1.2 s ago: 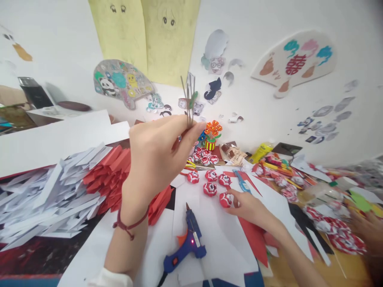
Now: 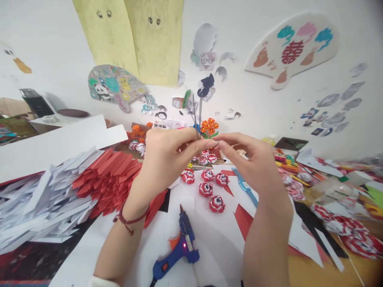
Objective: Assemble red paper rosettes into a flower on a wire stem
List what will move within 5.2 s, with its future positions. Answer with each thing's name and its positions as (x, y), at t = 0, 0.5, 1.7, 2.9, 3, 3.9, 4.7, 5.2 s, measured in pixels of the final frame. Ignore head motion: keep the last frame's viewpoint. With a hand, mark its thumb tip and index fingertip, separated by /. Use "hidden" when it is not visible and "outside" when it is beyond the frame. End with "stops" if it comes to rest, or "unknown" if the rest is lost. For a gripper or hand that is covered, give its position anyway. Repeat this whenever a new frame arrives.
bunch of thin wires: (197, 118) (195, 126) (197, 120) (239, 121) (282, 120) (247, 219) hidden hidden
single thin wire stem: hidden hidden hidden (174, 124) (176, 124) (166, 116) (209, 148) (222, 176)
left hand: (217, 142)/(202, 152) (218, 139)/(211, 148) (209, 129)/(202, 137) (170, 112)/(173, 124) (172, 113)/(175, 125) (175, 116)/(177, 129) (212, 150)/(208, 160) (225, 166)/(222, 175)
right hand: (221, 143)/(215, 141) (207, 153)/(202, 153) (218, 147)/(215, 152) (246, 141)/(242, 140) (275, 141)/(270, 139) (247, 222)/(244, 225) (235, 197)/(227, 190) (222, 191)/(213, 190)

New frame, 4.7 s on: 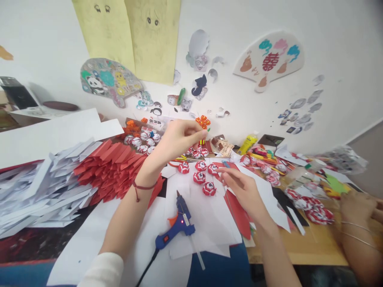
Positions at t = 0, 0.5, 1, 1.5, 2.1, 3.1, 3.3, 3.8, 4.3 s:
blue hot glue gun: (182, 221) (182, 221) (182, 221) (182, 221) (182, 221) (179, 216) (166, 208) (166, 197) (168, 196)
red and white paper rosette: (184, 167) (184, 167) (184, 167) (184, 167) (187, 160) (220, 172) (215, 175) (201, 184) (199, 187)
single thin wire stem: (205, 132) (215, 153) (214, 167) (183, 163) hidden hidden hidden hidden hidden
left hand: (208, 133)/(204, 142) (218, 144)/(215, 153) (206, 170)/(200, 173) (173, 242)/(171, 225) (171, 246)/(168, 227) (170, 228)/(171, 210) (163, 219)/(165, 218) (158, 209)/(171, 209) (161, 207)/(170, 213)
right hand: (224, 174)/(218, 171) (215, 166)/(208, 168) (225, 172)/(218, 170) (194, 168)/(194, 164) (186, 162)/(188, 157) (224, 167)/(212, 167) (220, 171)/(210, 172) (204, 178)/(196, 187) (202, 181)/(194, 191)

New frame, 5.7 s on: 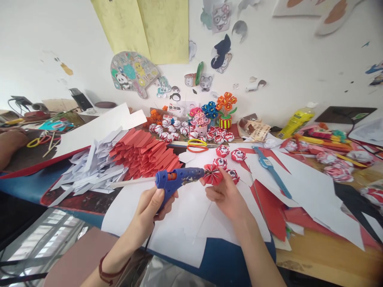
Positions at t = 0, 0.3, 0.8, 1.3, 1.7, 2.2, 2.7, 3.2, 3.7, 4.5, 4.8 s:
blue hot glue gun: (174, 179) (174, 179) (176, 179) (176, 178) (175, 177) (177, 181) (177, 182) (176, 182) (177, 182) (181, 187) (179, 186)
left hand: (165, 187)/(175, 196) (166, 188)/(177, 194) (167, 187)/(173, 200) (167, 185)/(175, 198) (166, 186)/(176, 197) (167, 191)/(180, 193) (167, 190)/(181, 193) (168, 189)/(179, 196) (167, 192)/(180, 193) (166, 199)/(166, 215) (162, 200)/(168, 213)

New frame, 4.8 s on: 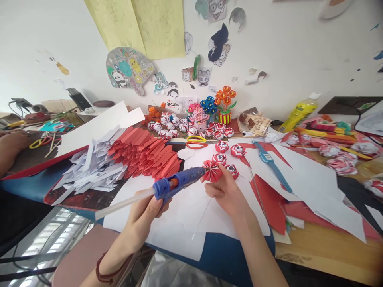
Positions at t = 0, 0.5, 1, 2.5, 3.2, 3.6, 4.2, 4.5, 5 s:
blue hot glue gun: (175, 183) (176, 181) (173, 184) hidden (167, 172) (174, 195) (191, 196) (191, 199) (187, 206)
red and white paper rosette: (212, 171) (212, 172) (212, 171) (215, 172) (213, 170) (233, 166) (248, 169) (247, 167) (252, 165)
right hand: (217, 164)/(206, 176) (215, 165)/(205, 179) (216, 164)/(209, 177) (217, 164)/(208, 178) (218, 164)/(205, 174) (240, 160)/(226, 165) (251, 163)/(245, 167) (251, 163)/(246, 167) (258, 160)/(253, 167)

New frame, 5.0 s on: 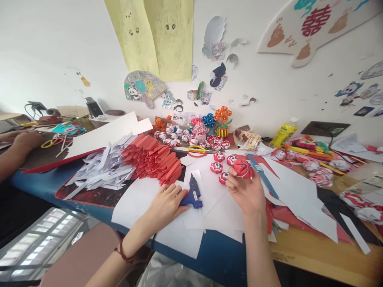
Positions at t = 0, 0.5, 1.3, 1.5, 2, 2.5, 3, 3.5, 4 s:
blue hot glue gun: (192, 195) (194, 195) (201, 193) (200, 192) (194, 194) (193, 193) (191, 188) stops
red and white paper rosette: (242, 169) (243, 172) (251, 175) (254, 176) (248, 177) (250, 176) (235, 165) (231, 150) (223, 151)
left hand: (190, 207)/(189, 193) (188, 204)/(191, 192) (195, 200)/(197, 189) (194, 199)/(197, 189) (189, 202)/(190, 191) (192, 202)/(191, 190) (210, 206)/(208, 202) (196, 213)/(194, 220) (216, 127)/(217, 132)
right hand: (247, 165)/(243, 170) (247, 168)/(242, 173) (253, 171)/(250, 175) (258, 173)/(253, 176) (252, 173)/(247, 176) (253, 170)/(248, 174) (239, 158)/(233, 166) (239, 146)/(230, 147) (230, 150)/(221, 145)

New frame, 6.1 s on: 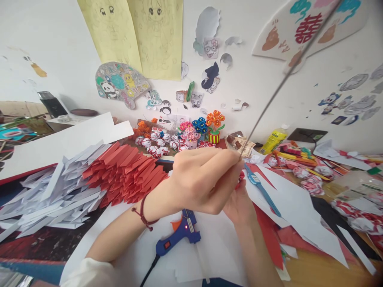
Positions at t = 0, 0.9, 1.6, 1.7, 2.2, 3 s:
red and white paper rosette: hidden (235, 177) (223, 175) stops
single thin wire stem: (272, 100) (281, 94) (257, 103) (249, 101) (242, 104) (245, 107)
left hand: (231, 162)/(235, 180) (235, 161)/(233, 172) (229, 157)/(227, 162) stops

